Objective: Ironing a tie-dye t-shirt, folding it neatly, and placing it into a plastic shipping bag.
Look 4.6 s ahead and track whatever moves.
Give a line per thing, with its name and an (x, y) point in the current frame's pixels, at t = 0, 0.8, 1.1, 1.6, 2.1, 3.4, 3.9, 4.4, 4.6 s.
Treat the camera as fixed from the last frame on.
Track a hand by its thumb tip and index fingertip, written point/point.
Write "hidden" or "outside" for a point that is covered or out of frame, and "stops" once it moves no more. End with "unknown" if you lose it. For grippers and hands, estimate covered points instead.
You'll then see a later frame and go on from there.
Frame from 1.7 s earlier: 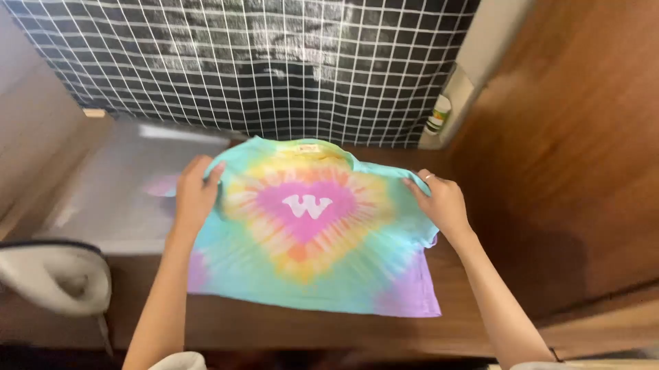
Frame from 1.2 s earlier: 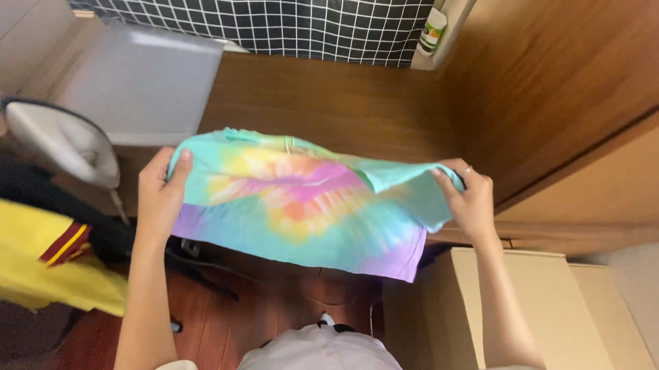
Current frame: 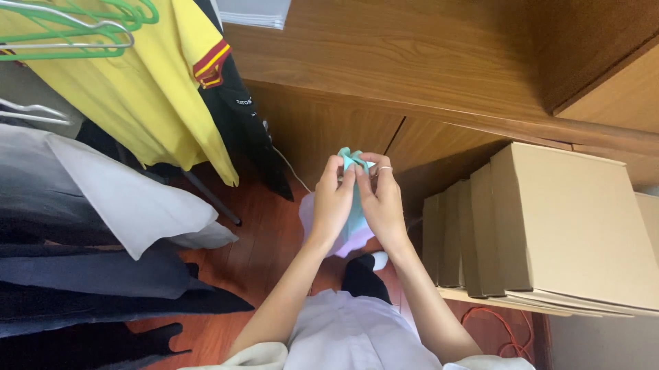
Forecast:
pastel tie-dye t-shirt: (348, 211) (361, 245) (359, 237) (356, 237) (361, 239) (387, 108) (391, 58) (393, 47) (390, 27)
left hand: (353, 168)/(352, 169) (362, 154)/(366, 152) (370, 176)/(377, 181) (383, 197)/(384, 178) (372, 190)/(375, 186) (249, 54)/(256, 49) (287, 4)/(290, 1) outside outside
right hand: (360, 172)/(360, 160) (370, 198)/(358, 194) (376, 192)/(367, 192) (378, 195)/(386, 191) (402, 187)/(395, 187) (525, 92)/(531, 74) (501, 28)/(503, 35) (489, 6)/(494, 10) outside

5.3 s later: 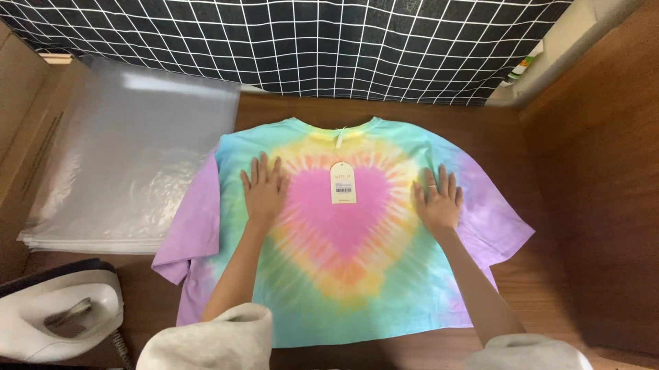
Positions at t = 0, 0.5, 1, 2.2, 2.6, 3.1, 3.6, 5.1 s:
left hand: (287, 179)/(279, 160) (289, 169)/(283, 150) (285, 169)/(280, 149) (279, 166)/(273, 148) (275, 166)/(269, 149) (273, 167)/(266, 150) (247, 172)/(222, 157) (193, 158)/(184, 145)
right hand: (416, 188)/(427, 171) (417, 188)/(429, 174) (437, 182)/(455, 174) (455, 176)/(466, 163) (461, 182)/(467, 164) (492, 190)/(503, 186) (381, 177)/(389, 156) (378, 173)/(389, 156)

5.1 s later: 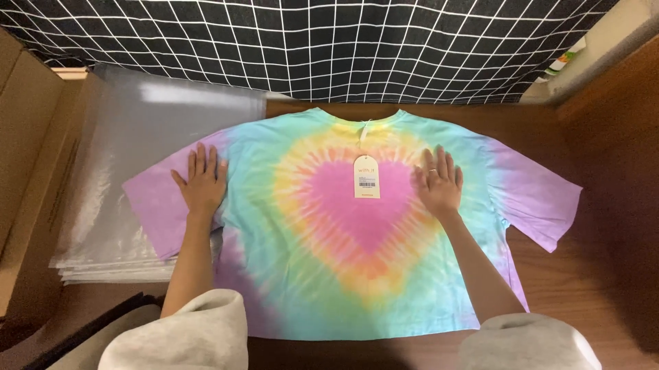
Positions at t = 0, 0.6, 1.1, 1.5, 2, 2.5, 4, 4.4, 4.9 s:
left hand: (225, 163)/(214, 150) (300, 189)/(293, 167) (226, 206)/(206, 211) (238, 220)/(228, 231) (221, 227)/(213, 227) (222, 233)/(210, 226) (339, 243)/(331, 219) (285, 254)/(267, 232) (255, 260)/(235, 237)
right hand: (417, 170)/(426, 152) (359, 202)/(361, 181) (428, 206)/(441, 187) (425, 206)/(440, 188) (427, 206)/(441, 188) (427, 207)/(441, 189) (378, 258)/(384, 244) (462, 265)/(479, 247) (460, 267)/(478, 249)

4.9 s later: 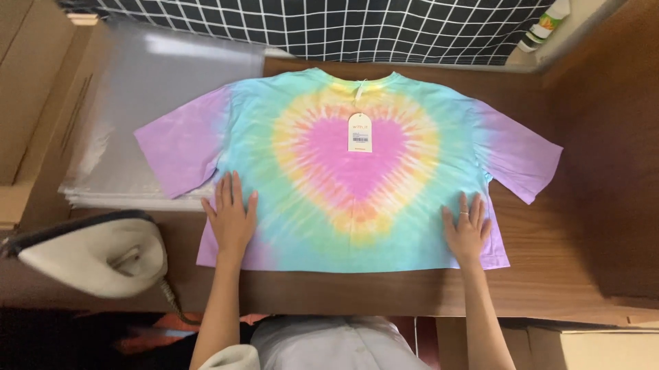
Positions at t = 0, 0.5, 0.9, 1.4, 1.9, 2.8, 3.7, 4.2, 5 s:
white corded clothes iron: (95, 254) (95, 254) (99, 254) (225, 232) (363, 226) (408, 224) (458, 224) (443, 230) (536, 221)
left hand: (256, 195)/(237, 174) (154, 253)/(134, 251) (127, 268)/(91, 281) (218, 213)/(179, 199) (348, 179)/(343, 172) (351, 207)/(339, 186) (349, 206)/(339, 186) (352, 207)/(342, 186) (342, 202)/(335, 186)
right hand: (444, 211)/(462, 196) (371, 186)/(381, 210) (373, 180)/(383, 208) (386, 175)/(394, 199) (357, 221)/(356, 220) (405, 221)/(405, 222) (453, 221)/(456, 214) (449, 238)/(444, 229) (533, 240)/(529, 221)

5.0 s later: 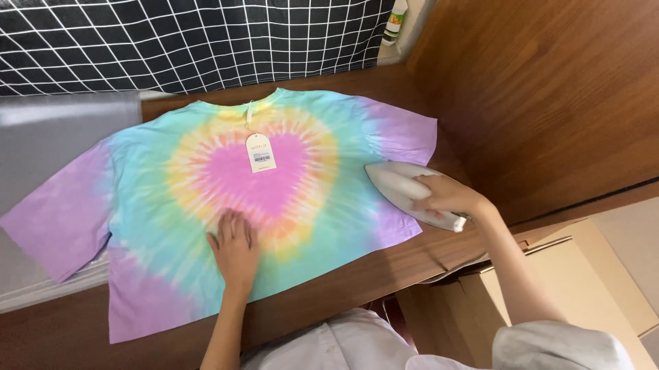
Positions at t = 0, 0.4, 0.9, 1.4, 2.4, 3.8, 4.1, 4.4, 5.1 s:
white corded clothes iron: (414, 193) (327, 189) (306, 172) (352, 151) (304, 145) (289, 139) (339, 121) (324, 129) (297, 134)
left hand: (252, 228)/(241, 215) (247, 192)/(239, 179) (245, 177)/(236, 163) (247, 177)/(235, 164) (267, 134)/(237, 139) (237, 135)/(232, 119) (238, 134)/(233, 121) (239, 137)/(235, 120) (247, 132)/(236, 118)
right hand: (414, 210)/(411, 194) (316, 183)/(319, 180) (301, 166)/(303, 166) (345, 132)/(355, 135) (297, 134)/(299, 133) (282, 128)/(286, 126) (336, 108)/(342, 109) (313, 121)/(319, 121) (292, 125)/(294, 125)

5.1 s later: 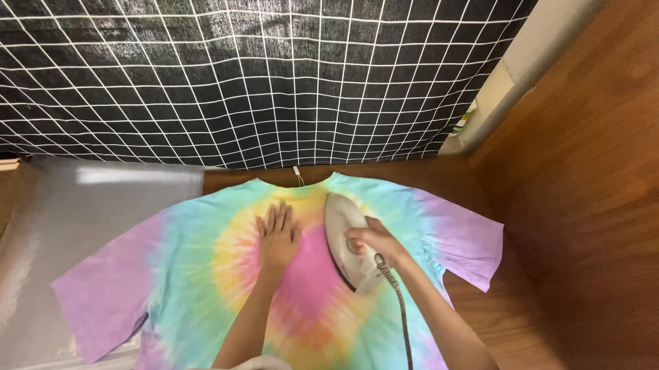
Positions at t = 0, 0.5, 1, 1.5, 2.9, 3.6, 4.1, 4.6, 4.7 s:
white corded clothes iron: (350, 243) (367, 229) (349, 225) (365, 221) (322, 254) (401, 257) (334, 291) (412, 322) (418, 330)
left hand: (299, 226)/(291, 207) (300, 226)/(291, 207) (301, 225)/(291, 207) (302, 226)/(290, 206) (288, 218)/(287, 204) (295, 226)/(288, 210) (308, 253)/(293, 235) (301, 271)/(290, 251) (303, 272)/(292, 251)
right hand: (347, 235)/(349, 229) (359, 220)/(363, 215) (343, 214)/(348, 213) (359, 208)/(363, 212) (312, 231)/(318, 239) (406, 232)/(406, 244) (331, 273)/(333, 281) (418, 301)/(418, 313) (425, 308)/(426, 321)

